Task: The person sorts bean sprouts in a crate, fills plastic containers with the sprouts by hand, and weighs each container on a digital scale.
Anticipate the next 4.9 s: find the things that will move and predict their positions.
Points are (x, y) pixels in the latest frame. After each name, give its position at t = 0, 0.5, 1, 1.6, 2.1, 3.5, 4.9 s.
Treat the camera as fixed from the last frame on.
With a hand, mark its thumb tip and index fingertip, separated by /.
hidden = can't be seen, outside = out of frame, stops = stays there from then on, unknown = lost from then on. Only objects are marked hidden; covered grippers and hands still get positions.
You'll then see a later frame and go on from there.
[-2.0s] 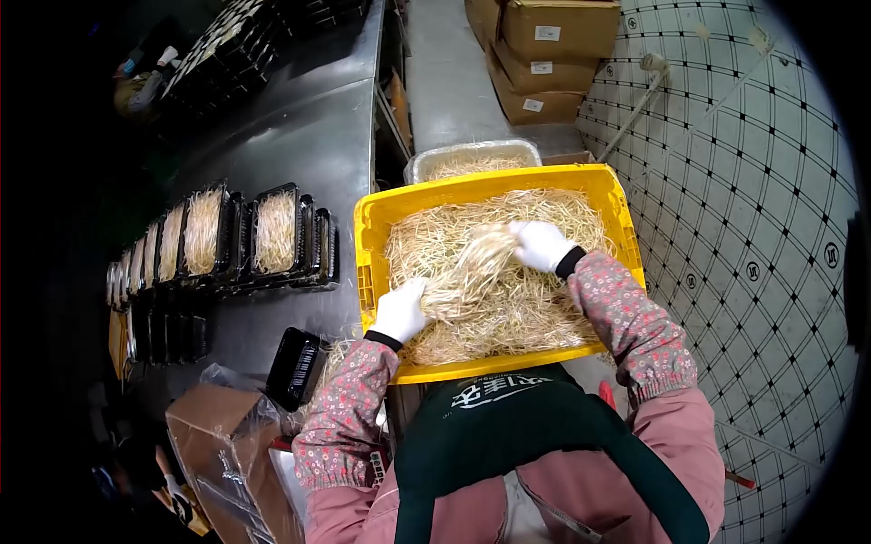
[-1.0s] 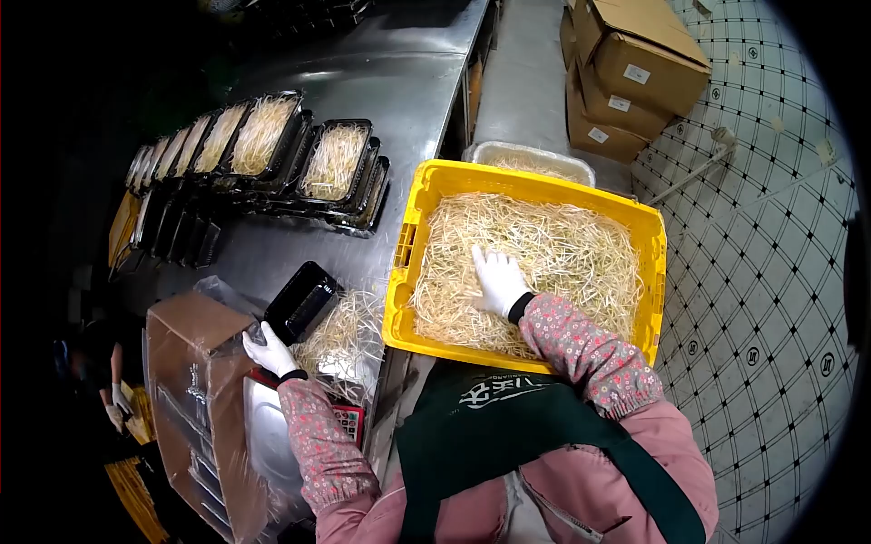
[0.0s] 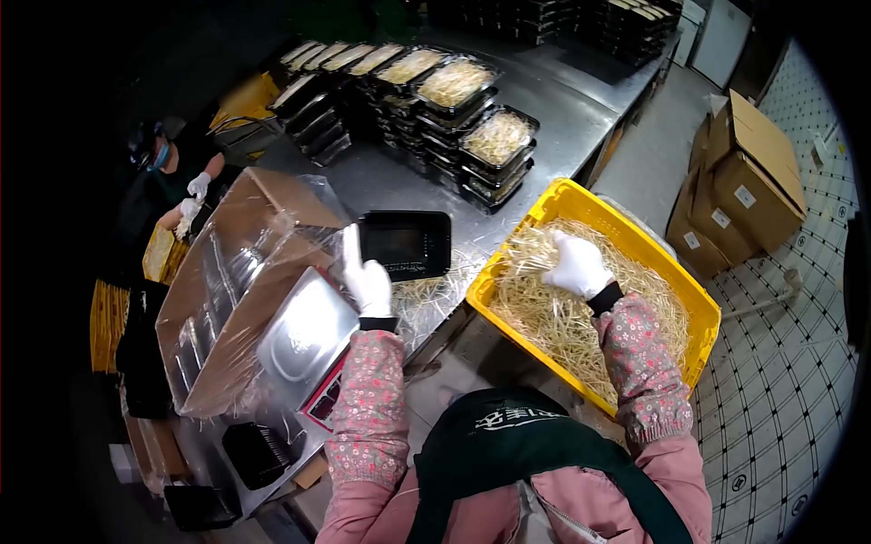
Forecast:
black plastic tray: (404, 245) (318, 324) (289, 326) stops
handful of bean sprouts: (533, 253) (303, 330) (304, 337) (289, 323) stops
small heap of bean sprouts: (425, 287) (425, 287) (425, 287) (425, 287) (425, 287) (406, 244) (394, 223)
left hand: (368, 263)/(356, 225) (300, 341)/(286, 326) (294, 349)/(280, 328) (283, 349)/(266, 328) (291, 342)/(273, 323) (381, 276)/(380, 274) (386, 279)/(387, 259)
right hand: (545, 273)/(554, 242) (308, 334)/(294, 323) (311, 347)/(282, 317) (270, 290)/(272, 284) (292, 326)/(288, 322) (421, 226)/(419, 217) (410, 202)/(413, 197)

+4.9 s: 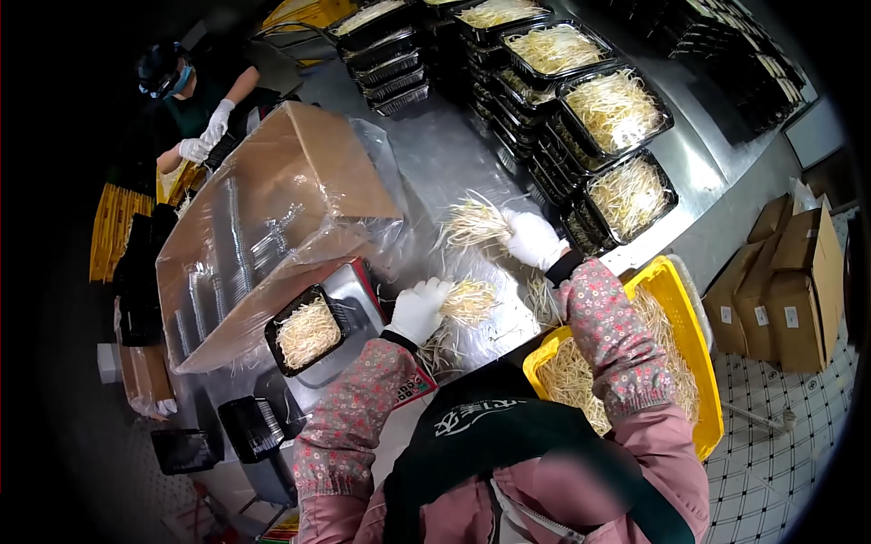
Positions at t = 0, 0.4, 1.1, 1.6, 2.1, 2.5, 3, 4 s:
black plastic tray: (306, 330) (306, 330) (306, 330) (306, 330) (306, 330) (308, 339) (300, 355) (300, 355)
small heap of bean sprouts: (472, 261) (454, 286) (417, 312) (313, 397) (314, 447) stops
left hand: (439, 310)/(447, 289) (444, 333)/(435, 310) (301, 379)/(289, 365) (302, 354)/(287, 331) (296, 349)/(276, 328) (301, 343)/(289, 322) (263, 353)/(248, 331) (323, 365)/(301, 337)
right hand: (498, 233)/(502, 223) (475, 272)/(479, 217) (447, 307)/(445, 267) (355, 321)/(344, 289) (309, 363)/(291, 331) (328, 322)/(330, 316) (381, 277)/(387, 265) (308, 359)/(300, 328)

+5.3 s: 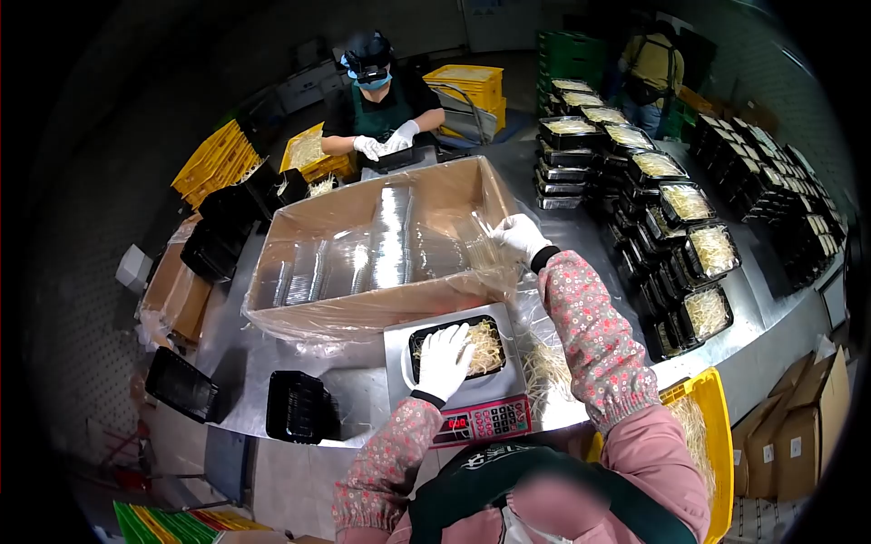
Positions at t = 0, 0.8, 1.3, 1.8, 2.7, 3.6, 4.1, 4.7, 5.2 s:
black plastic tray: (457, 351) (457, 351) (457, 351) (457, 351) (460, 362) (449, 348) (518, 367) (724, 329) (721, 305)
clear plastic lid: (483, 245) (488, 240) (461, 328) (457, 344) (460, 361) (449, 346) (519, 366) (725, 328) (722, 304)
handful of bean sprouts: (474, 350) (474, 350) (474, 350) (457, 353) (460, 363) (449, 351) (518, 368) (723, 330) (721, 305)
left hand: (471, 350)/(466, 327) (364, 342)/(375, 325) (396, 360)/(372, 327) (414, 332)/(409, 330) (418, 380)/(414, 376) (454, 373)/(468, 370) (457, 381)/(453, 376) (597, 418)/(613, 397) (501, 362)/(504, 342)
right hand: (489, 237)/(494, 239) (503, 233)/(504, 226) (500, 322)/(482, 285) (483, 315)/(492, 316) (499, 359)/(508, 356) (412, 345)/(418, 313) (538, 355)/(536, 348) (735, 347)/(734, 339) (738, 333)/(734, 331)

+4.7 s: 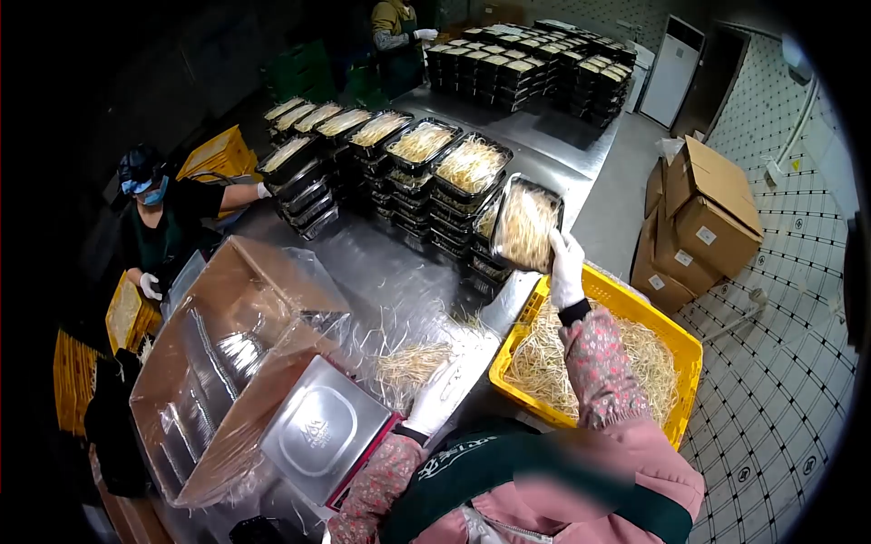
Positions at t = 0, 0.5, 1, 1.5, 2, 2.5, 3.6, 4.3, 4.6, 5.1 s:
black plastic tray: (527, 226) (513, 204) stops
clear plastic lid: (527, 224) (513, 203) stops
black plastic tray: (261, 532) (261, 532) outside (210, 501) (279, 439) stops
handful of bean sprouts: (527, 227) (513, 204) stops
small heap of bean sprouts: (414, 364) (414, 364) (414, 364) (414, 364) (414, 364) (414, 364) (409, 361) (414, 357) (401, 364) (361, 344)
left hand: (464, 392)/(463, 364) (341, 412)/(331, 394) outside (241, 508)/(237, 508) (281, 456)/(255, 446) (265, 486)/(280, 478) (405, 403)/(390, 346) (418, 384)/(408, 368) (397, 398)/(383, 385) (252, 482)/(234, 475)
right hand: (552, 232)/(546, 225) (550, 215)/(546, 215) (451, 299)/(443, 292) (344, 472)/(316, 443) (364, 394)/(360, 370) (329, 423)/(335, 398) (430, 386)/(423, 335) (428, 355)/(427, 341) (425, 374)/(411, 331) (369, 357)/(366, 348)

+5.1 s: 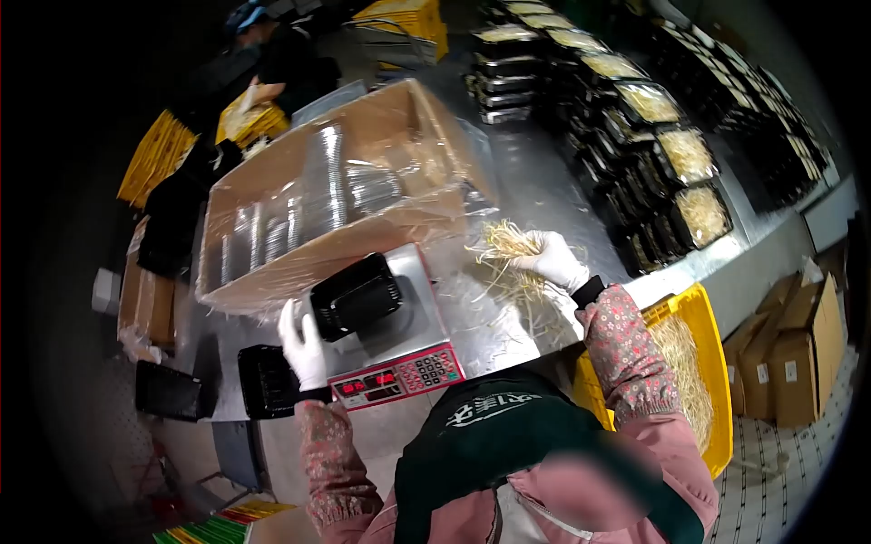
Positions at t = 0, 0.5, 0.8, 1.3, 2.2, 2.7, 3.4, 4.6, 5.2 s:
small heap of bean sprouts: (508, 245) (348, 306) (351, 304) (368, 301) stops
loose bean sprout scraps: hidden (504, 274) (504, 274) (504, 274) (519, 273) (519, 273) (509, 301) (519, 322) (519, 322)
left hand: (307, 318)/(291, 302) (305, 315)/(306, 297) (334, 305)/(325, 287) (309, 317)/(299, 298) (245, 358)/(238, 341) (278, 361)/(276, 343) (316, 376)/(318, 356) (638, 463)/(643, 445) (636, 470)/(609, 453)
right hand: (512, 262)/(511, 251) (372, 305)/(347, 278) (366, 299)/(359, 277) (453, 231)/(446, 222) (526, 275)/(525, 252) (516, 255)/(522, 220) (534, 275)/(525, 259) (700, 461)/(714, 461) (709, 430)/(705, 435)

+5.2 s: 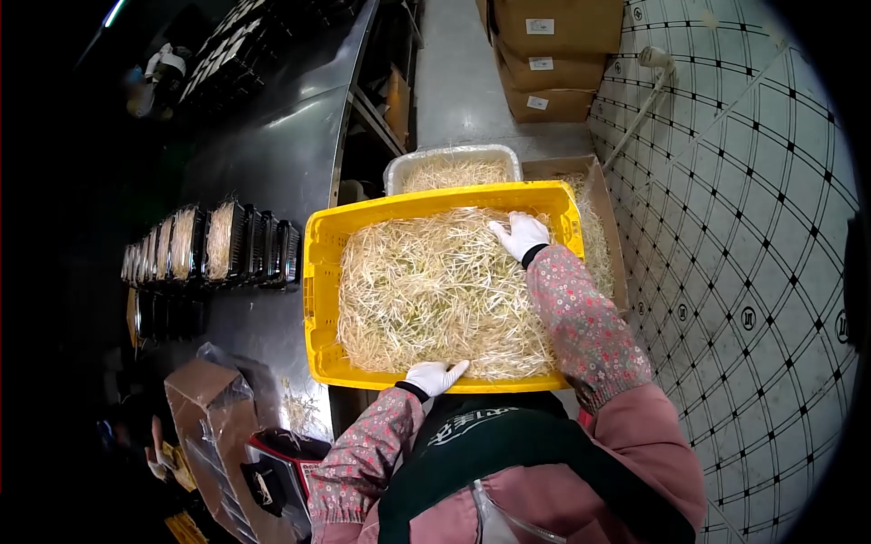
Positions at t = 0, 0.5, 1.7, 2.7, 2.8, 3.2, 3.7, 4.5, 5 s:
large clump of bean sprouts: (501, 302) (501, 302) (504, 298) (484, 280) (483, 281) (489, 280) (498, 237) (497, 259) (497, 259)
left hand: (467, 364)/(443, 377) (477, 326)/(479, 341) (482, 319)/(483, 326) (448, 333)/(416, 338) (445, 327)/(427, 341) (432, 311)/(439, 320) (467, 255)/(495, 240) (414, 319)/(390, 317) (367, 309)/(381, 295)
right hand: (493, 224)/(513, 219) (484, 223)/(507, 220) (487, 234)/(513, 226) (502, 220)/(523, 217) (500, 220)/(523, 214) (503, 254)/(520, 240) (482, 285)/(516, 215) (455, 307)/(451, 276) (407, 320)/(417, 281)

